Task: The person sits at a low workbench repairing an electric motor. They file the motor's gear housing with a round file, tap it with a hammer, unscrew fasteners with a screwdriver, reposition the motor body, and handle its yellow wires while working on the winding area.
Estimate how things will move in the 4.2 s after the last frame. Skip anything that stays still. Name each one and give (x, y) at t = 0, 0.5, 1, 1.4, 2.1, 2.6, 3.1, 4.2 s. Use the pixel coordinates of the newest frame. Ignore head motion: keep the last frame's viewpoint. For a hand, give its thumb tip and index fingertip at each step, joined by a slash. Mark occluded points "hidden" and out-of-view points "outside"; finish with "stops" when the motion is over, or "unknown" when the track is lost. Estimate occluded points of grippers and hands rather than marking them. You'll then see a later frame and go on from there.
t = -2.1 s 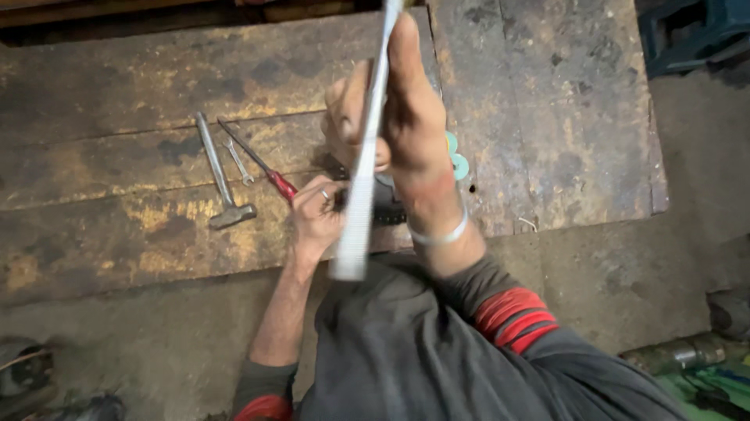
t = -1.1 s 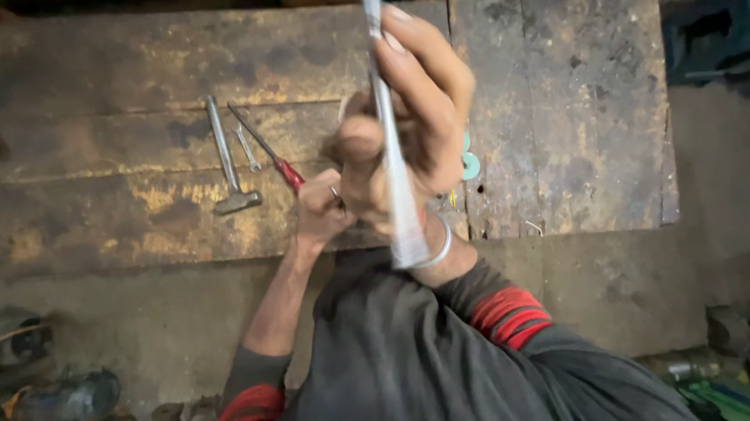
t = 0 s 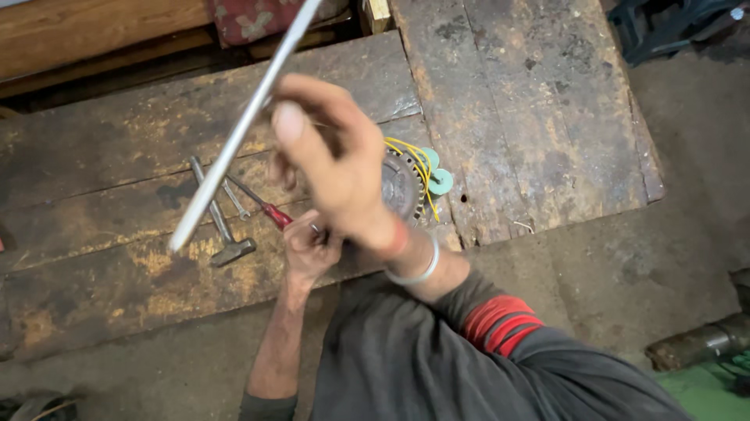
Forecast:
steel T-handle socket wrench: (281, 134) (291, 160) (301, 142) (310, 158) (310, 163) (297, 155) (298, 143) (300, 153)
right hand: (283, 119)/(265, 102) (289, 113)/(206, 128) (312, 83)/(226, 123) (328, 165)/(306, 111) (310, 141)/(294, 91) (281, 174)/(295, 94) (350, 96)/(304, 94) (300, 101)/(266, 136)

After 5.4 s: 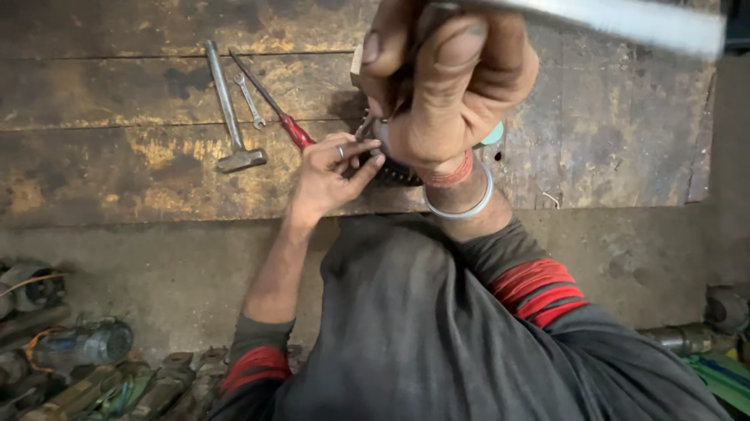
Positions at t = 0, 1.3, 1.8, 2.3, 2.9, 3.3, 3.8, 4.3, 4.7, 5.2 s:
steel T-handle socket wrench: (416, 53) (523, 177) (493, 105) (469, 154) (520, 120) (526, 110) (561, 131) (509, 107) (516, 84) (532, 74)
left hand: (380, 159)/(375, 140) (363, 133)/(373, 135) (445, 162)/(443, 150) (368, 158)/(347, 158) (339, 148)/(333, 150) (337, 149)/(327, 151) (305, 153)/(314, 151) (371, 140)/(367, 149) (449, 161)/(454, 154) (445, 161)/(447, 144)
right hand: (473, 41)/outside (575, 206)/(607, 132) (493, 274)/(535, 274) (477, 99)/(509, 104) (461, 79)/(467, 118) (583, 149)/(538, 124) (594, 76)/(533, 100) (548, 95)/(527, 64) (520, 95)/(520, 54) (526, 87)/(520, 48)

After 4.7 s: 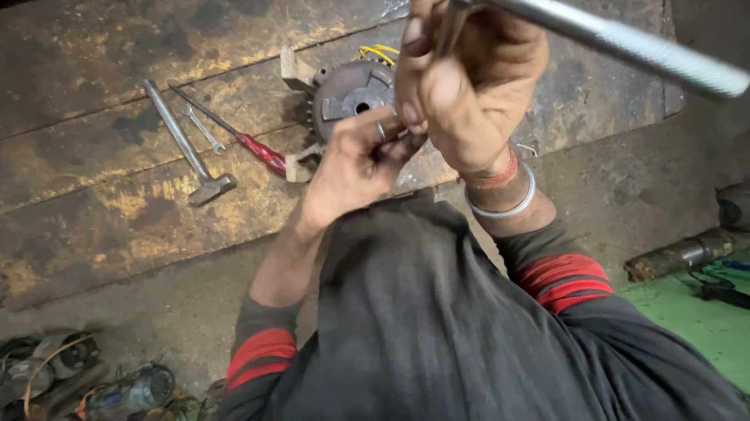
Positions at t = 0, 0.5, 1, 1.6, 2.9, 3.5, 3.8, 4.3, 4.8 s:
steel T-handle socket wrench: (448, 41) (469, 24) (480, 26) (474, 55) (553, 71) (520, 97) (502, 85) stops
left hand: (414, 138)/(417, 129) (411, 138)/(409, 119) (418, 170)/(382, 142) (405, 164)/(391, 147) (404, 160)/(392, 152) (403, 159)/(396, 147) (411, 146)/(393, 158) (408, 156)/(396, 151) (418, 150)/(389, 155)
right hand: (453, 52)/(444, 5) (456, 41)/outside (459, 48)/(464, 7) (469, 72)/(490, 25) (739, 27)/outside (506, 24)/(501, 41) (478, 45)/(486, 36) (472, 60)/(475, 49) (471, 60)/(476, 50)

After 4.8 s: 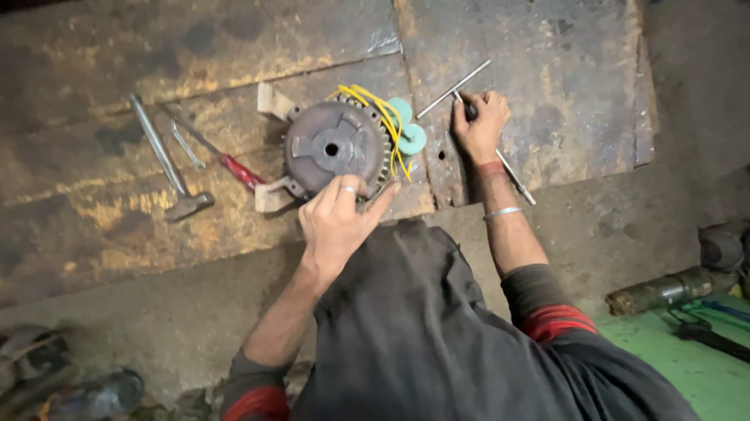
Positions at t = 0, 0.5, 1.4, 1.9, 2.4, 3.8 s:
electric motor with capacitors and yellow wires: (337, 150) (337, 150) (337, 150) (337, 150) (337, 150) (297, 145)
round metal motor end cover: (332, 150) (332, 150) (332, 150) (332, 150) (332, 150) (284, 143)
red-handled screwdriver: (217, 153) (217, 153) (217, 153) (217, 153) (172, 153) (138, 155)
metal-handled hammer: (165, 161) (165, 161) (165, 161) (165, 161) (142, 153) (117, 165)
left hand: (388, 188)/(359, 191) (356, 185)/(343, 201) (388, 224)/(389, 209) (267, 173)/(249, 159) (218, 182)/(201, 164) (276, 193)/(249, 170)
right hand: (454, 98)/(460, 89) (456, 96)/(462, 89) (471, 135)/(466, 139) (476, 111)/(485, 88) (397, 209)/(425, 116) (340, 199)/(323, 91)

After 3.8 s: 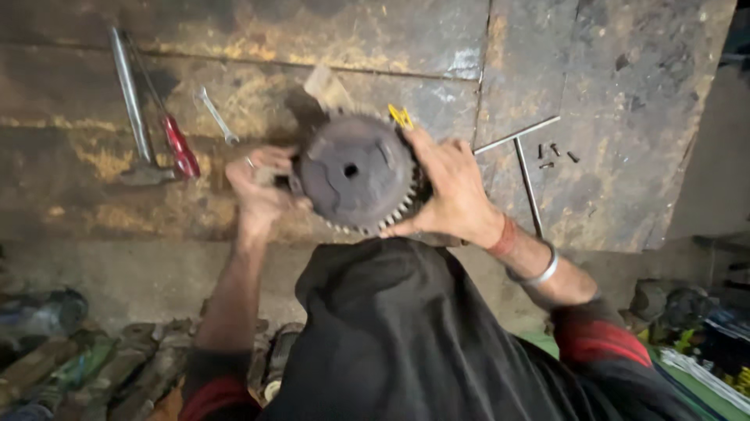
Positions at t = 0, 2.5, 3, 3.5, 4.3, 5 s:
electric motor with capacitors and yellow wires: (357, 170) (387, 150) stops
round metal motor end cover: (350, 171) (457, 125) (465, 155) stops
red-handled screwdriver: (164, 113) (164, 113) (177, 156) (166, 117) (604, 318) (581, 253)
left hand: (311, 199)/(286, 164) (305, 106)/(314, 89) (240, 100)/(207, 89) (192, 134)/(159, 117) (507, 268)/(499, 231) (460, 165)/(437, 110)
right hand: (387, 236)/(406, 128) (451, 139)/(455, 110) (468, 192)/(470, 181) (429, 223)/(424, 221) (638, 409)/(645, 360) (634, 326)/(570, 229)

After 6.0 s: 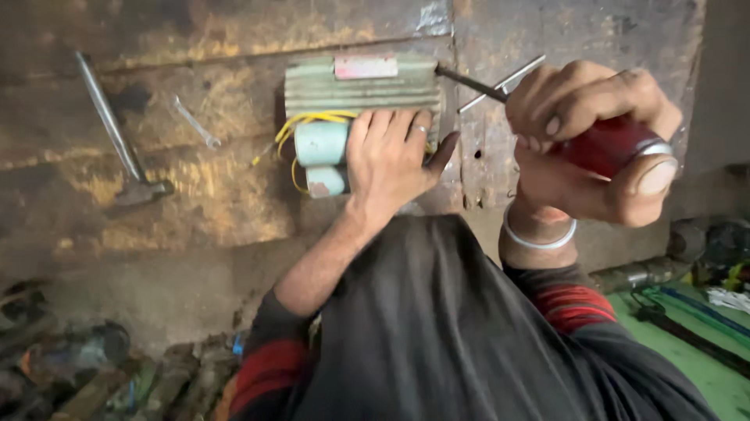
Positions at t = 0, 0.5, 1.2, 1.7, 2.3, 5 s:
electric motor with capacitors and yellow wires: (361, 117) (361, 117) (361, 117) (361, 117) (361, 117) (369, 132)
red-handled screwdriver: (533, 109) (573, 107) (616, 114) (643, 55) (587, 56) hidden
left hand: (451, 132)/(428, 111) (452, 137)/(421, 110) (440, 154)/(446, 125) (442, 148)/(443, 128) (440, 160)/(449, 138) (384, 118)/(342, 114)
right hand: (657, 159)/(565, 137) outside/(643, 92) outside/(609, 107) (747, 76)/(703, 50) (513, 58)/(556, 33) unknown

